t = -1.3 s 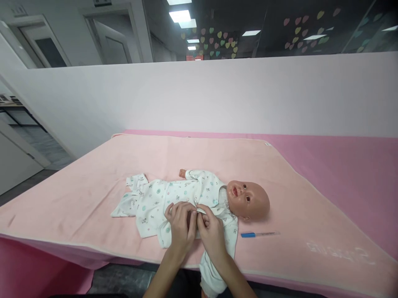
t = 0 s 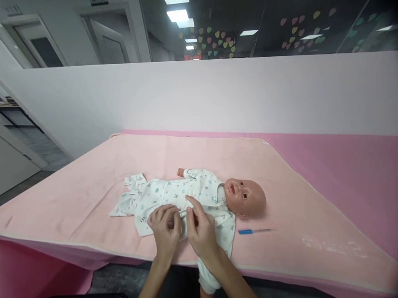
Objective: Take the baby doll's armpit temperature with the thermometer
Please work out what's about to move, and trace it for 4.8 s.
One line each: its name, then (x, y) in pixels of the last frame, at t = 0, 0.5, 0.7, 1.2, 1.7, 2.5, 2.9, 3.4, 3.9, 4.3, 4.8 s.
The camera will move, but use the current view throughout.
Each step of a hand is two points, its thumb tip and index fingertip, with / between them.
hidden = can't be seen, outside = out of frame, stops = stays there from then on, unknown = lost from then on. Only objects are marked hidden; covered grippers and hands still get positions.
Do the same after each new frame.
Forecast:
thermometer with blue cap: (256, 231) (256, 231) (256, 231) (256, 231) (256, 231) (253, 227) (254, 228) (218, 180) hidden hidden hidden
doll's white patterned onesie: (181, 201) (180, 203) (180, 202) (180, 206) (185, 203) (185, 205) (186, 208) (185, 208) stops
left hand: (176, 214)/(179, 213) (173, 213)/(176, 210) (175, 217)/(178, 214) (167, 204)/(170, 199) (204, 199)/(210, 198) (204, 197)/(207, 200) (192, 176)/(192, 180) (200, 170)/(200, 170) (193, 172)/(196, 168) (162, 211)/(169, 214) (198, 171)/(193, 176)
right hand: (190, 213)/(185, 198) (181, 215)/(178, 214) (185, 213)/(181, 216) (208, 225)/(209, 214) (275, 236)/(268, 224) (271, 231)/(269, 225) (275, 236)/(268, 235) (228, 181)/(222, 175) (208, 172)/(209, 174) (223, 197)/(218, 199) (242, 182)/(235, 181)

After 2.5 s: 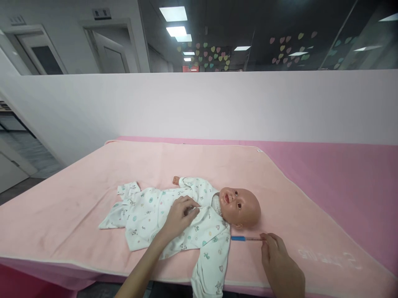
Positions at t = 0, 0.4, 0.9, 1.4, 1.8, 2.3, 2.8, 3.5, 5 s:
thermometer with blue cap: (248, 238) (250, 241) (212, 191) hidden hidden hidden hidden hidden hidden
left hand: (198, 208)/(202, 210) (188, 185)/(187, 189) (195, 179)/(195, 178) (188, 181)/(191, 177) (155, 223)/(162, 226) (194, 179)/(189, 185) (187, 183)/(183, 186) (186, 181)/(182, 190) (184, 180)/(184, 185)
right hand: (267, 243)/(265, 236) (271, 248)/(264, 247) (222, 191)/(217, 184) (203, 181)/(204, 183) (218, 207)/(213, 209) (236, 191)/(230, 190) (240, 188)/(235, 189) (249, 179)/(240, 179) (245, 187)/(233, 188)

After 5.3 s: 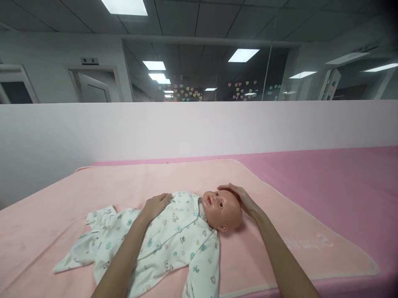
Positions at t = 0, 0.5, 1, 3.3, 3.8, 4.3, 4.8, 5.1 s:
thermometer with blue cap: hidden hidden hidden (196, 194) (205, 193) (249, 245) stops
right hand: (228, 184)/(219, 187) (226, 187)/(217, 191) (227, 186)/(218, 189) (208, 195)/(206, 201) (237, 193)/(229, 195) (265, 244)/(261, 242) (196, 218)/(189, 213) (202, 221)/(196, 215)

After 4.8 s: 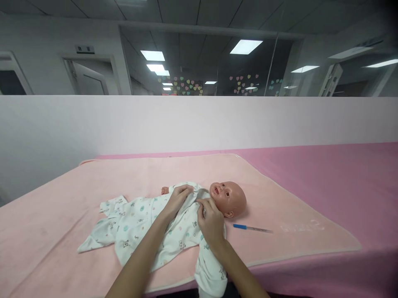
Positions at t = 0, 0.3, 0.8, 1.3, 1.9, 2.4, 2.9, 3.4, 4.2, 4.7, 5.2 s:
left hand: (194, 189)/(196, 193) (202, 202)/(201, 198) (201, 204)/(206, 199) (204, 211)/(208, 201) (202, 202)/(205, 201) (201, 204)/(203, 205) (199, 201)/(199, 197) (198, 210)/(199, 199) (178, 218)/(183, 213) (186, 220)/(186, 214) (186, 219)/(187, 214)
right hand: (204, 205)/(198, 201) (211, 207)/(206, 202) (207, 206)/(203, 200) (207, 206)/(207, 200) (208, 204)/(206, 205) (208, 204)/(202, 203) (203, 205)/(200, 200) (207, 205)/(203, 198) (191, 215)/(188, 217) stops

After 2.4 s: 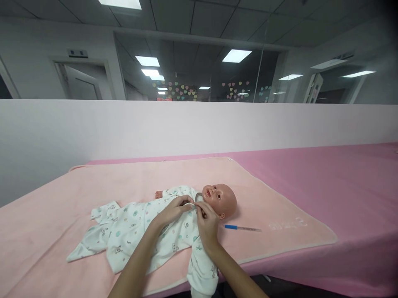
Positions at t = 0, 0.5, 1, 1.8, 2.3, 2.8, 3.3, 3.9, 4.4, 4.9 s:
left hand: (193, 205)/(196, 206) (191, 203)/(192, 199) (190, 212)/(191, 201) (171, 221)/(176, 215) (179, 222)/(179, 216) (179, 221)/(180, 216) (178, 221)/(180, 219) (175, 221)/(179, 219) (178, 221)/(178, 218) (153, 233)/(158, 225)
right hand: (200, 206)/(194, 204) (196, 207)/(192, 202) (199, 207)/(195, 200) (184, 217)/(181, 219) (183, 215)/(180, 215) (185, 215)/(181, 217) (185, 215)/(182, 218) (184, 215)/(180, 217) (186, 214)/(181, 214) (189, 212)/(180, 210)

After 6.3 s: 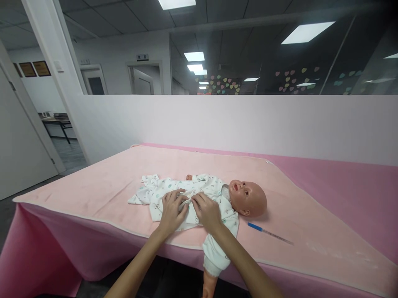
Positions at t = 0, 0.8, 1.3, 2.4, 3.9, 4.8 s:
thermometer with blue cap: (269, 233) (269, 233) (269, 233) (268, 233) (285, 167) (223, 215)
left hand: (187, 204)/(189, 201) (175, 199)/(177, 197) (191, 204)/(192, 204) stops
right hand: (194, 200)/(192, 200) (197, 199)/(193, 200) (197, 199)/(194, 200) (293, 242)/(288, 236) (270, 163)/(251, 173) (232, 184)/(222, 197)

